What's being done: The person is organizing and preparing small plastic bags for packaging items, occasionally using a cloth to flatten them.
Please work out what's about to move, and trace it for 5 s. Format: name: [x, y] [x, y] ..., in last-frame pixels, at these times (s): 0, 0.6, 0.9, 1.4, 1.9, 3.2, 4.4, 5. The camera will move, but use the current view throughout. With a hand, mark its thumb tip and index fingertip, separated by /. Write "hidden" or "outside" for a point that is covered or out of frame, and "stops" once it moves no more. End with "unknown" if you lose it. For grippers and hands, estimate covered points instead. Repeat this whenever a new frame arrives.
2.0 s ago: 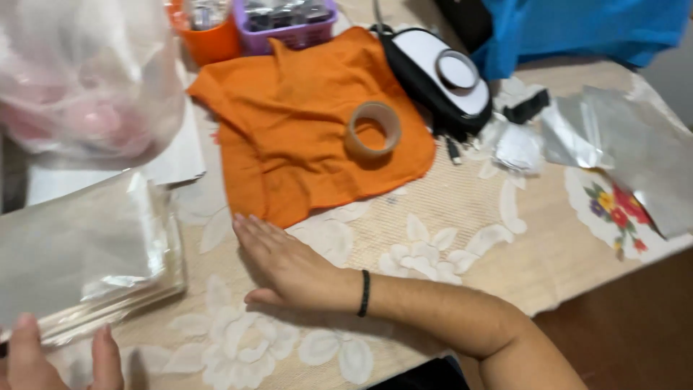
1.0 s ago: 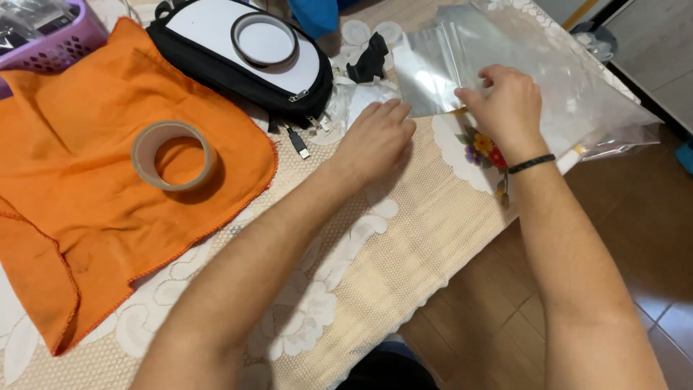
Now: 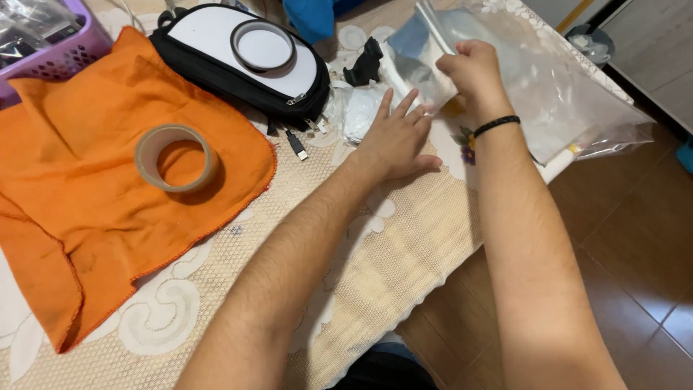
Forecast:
small bunch of shiny folded plastic bags: [420, 60] [218, 238] [168, 305] [178, 297] [202, 303] [209, 330] [225, 315] [225, 306]
left hand: [443, 165]/[433, 114] [164, 243]/[211, 213] [142, 295]/[162, 280] [151, 292]/[183, 281] [203, 307]/[215, 290] outside/[121, 360] outside/[113, 370] outside/[136, 333]
right hand: [440, 62]/[450, 55] [253, 234]/[259, 199] [215, 372]/[184, 277] [215, 361]/[203, 276] [186, 325]/[214, 259] [225, 352]/[211, 314] outside/[162, 321] outside/[158, 314]

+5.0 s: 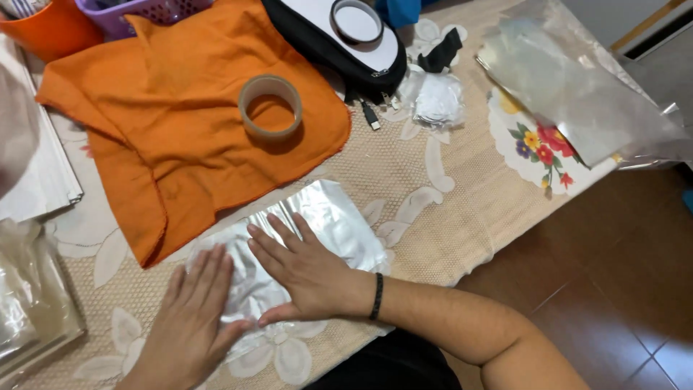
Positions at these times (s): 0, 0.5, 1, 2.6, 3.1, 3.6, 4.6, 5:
loose bunch of large clear plastic bags: [585, 92] [585, 92] [585, 92] hidden [553, 86] [594, 97] stops
thick stack of small yellowish plastic bags: [518, 63] [518, 63] [518, 63] [518, 63] [518, 63] [518, 63] [507, 73] [502, 69]
left hand: [251, 322]/[228, 255] [287, 220]/[287, 192] [321, 239]/[290, 195] [331, 244]/[300, 193] [330, 245]/[302, 188] [331, 248]/[304, 195] stops
right hand: [261, 327]/[247, 242] [268, 281]/[253, 235] [465, 75]/[458, 67] unknown

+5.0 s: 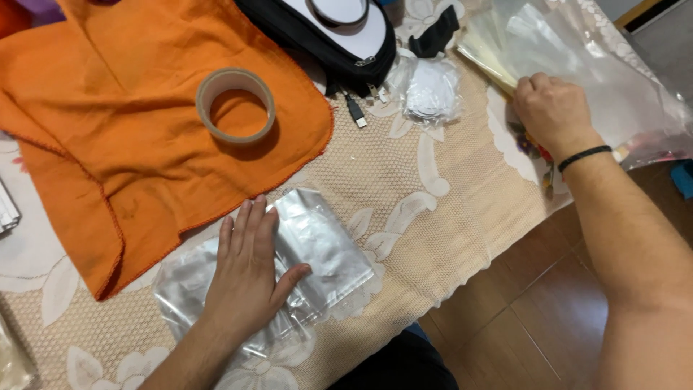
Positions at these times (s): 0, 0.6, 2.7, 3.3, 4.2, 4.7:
loose bunch of large clear plastic bags: [601, 87] [601, 87] hidden [572, 40] [240, 173] [56, 277]
thick stack of small yellowish plastic bags: [504, 52] [495, 62] [488, 99] stops
left hand: [309, 267]/[275, 211] [308, 271]/[273, 276] [286, 315]/[273, 314] [290, 318]/[281, 308] [239, 344]/[250, 300] [275, 379]/[279, 320]
right hand: [517, 96]/[532, 101] [498, 109]/[491, 116] unknown

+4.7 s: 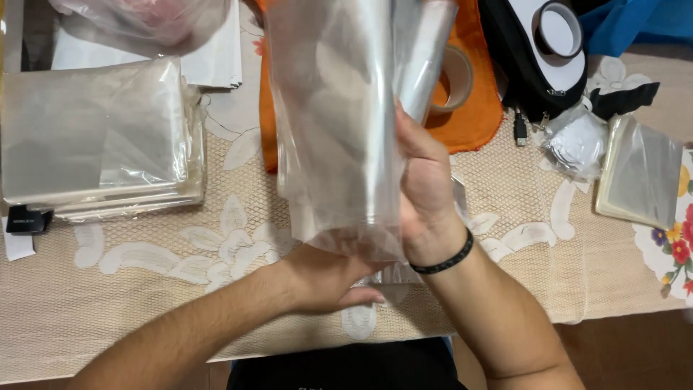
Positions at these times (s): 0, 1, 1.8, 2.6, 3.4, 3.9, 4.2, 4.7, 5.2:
loose bunch of large clear plastic bags: [352, 119] [367, 158] [349, 148] hidden [372, 33] [338, 85] [379, 103] [365, 189] [377, 172]
small iridescent plastic bag: hidden [464, 197] outside outside hidden hidden hidden hidden hidden
left hand: [381, 297]/[398, 255] [316, 242]/[330, 235] [305, 179]/[329, 157] [419, 182]/[435, 173] [367, 251]/[376, 242] [357, 267]/[369, 248] [352, 263]/[367, 238] [297, 169]/[351, 171] [327, 195]/[337, 184]
right hand: [390, 111]/[353, 103] [392, 147]/[409, 161] [378, 172]/[351, 162] unknown

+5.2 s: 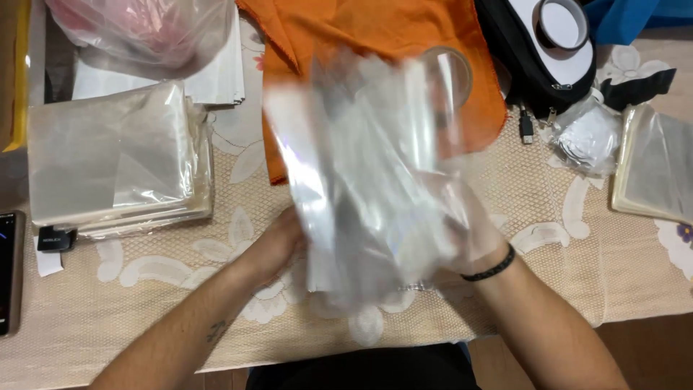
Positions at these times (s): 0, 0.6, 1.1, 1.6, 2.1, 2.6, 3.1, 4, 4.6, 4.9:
loose bunch of large clear plastic bags: [374, 179] [397, 157] [374, 173] [360, 176] [367, 195] [369, 193] [360, 187] [396, 206] [393, 213] [396, 217]
left hand: [324, 204]/[337, 191] [346, 294]/[323, 282] [270, 168]/[344, 170] [337, 194]/[350, 190] [337, 191]/[342, 184] [315, 180]/[331, 186] [382, 219]/[362, 195] [328, 229]/[326, 217] [329, 222]/[330, 218] [324, 233]/[326, 214]
right hand: [405, 179]/[393, 171] [389, 172]/[381, 167] [401, 218]/[401, 210] [375, 177]/[391, 165] [367, 180]/[398, 159] [387, 192]/[373, 198] [356, 213]/[351, 158] [458, 219]/[473, 204] [403, 251]/[417, 215] [381, 234]/[383, 221]

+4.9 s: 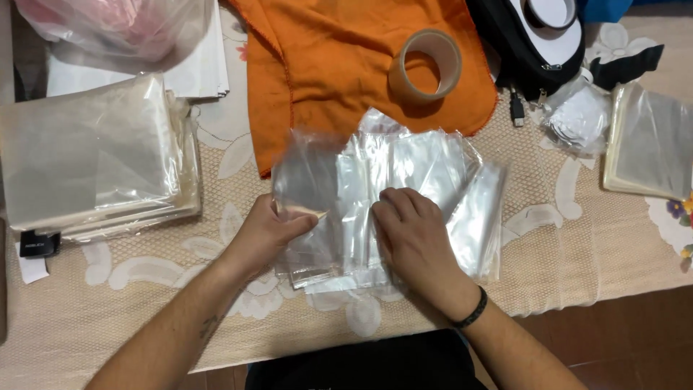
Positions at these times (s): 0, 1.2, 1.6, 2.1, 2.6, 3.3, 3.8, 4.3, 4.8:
left hand: [316, 225]/[318, 206] [311, 206]/[317, 208] [314, 214]/[314, 210] [312, 205]/[317, 204] [301, 196]/[310, 207] [308, 204]/[304, 180] [305, 201]/[305, 180] [306, 203]/[306, 181] [320, 218]/[300, 172]
right hand: [374, 224]/[375, 211] [333, 235]/[346, 221] [399, 219]/[394, 223] [369, 263]/[382, 240] [351, 241]/[353, 241] [348, 285]/[340, 254] [335, 276]/[331, 250] [397, 238]/[396, 237] [377, 273]/[378, 249]

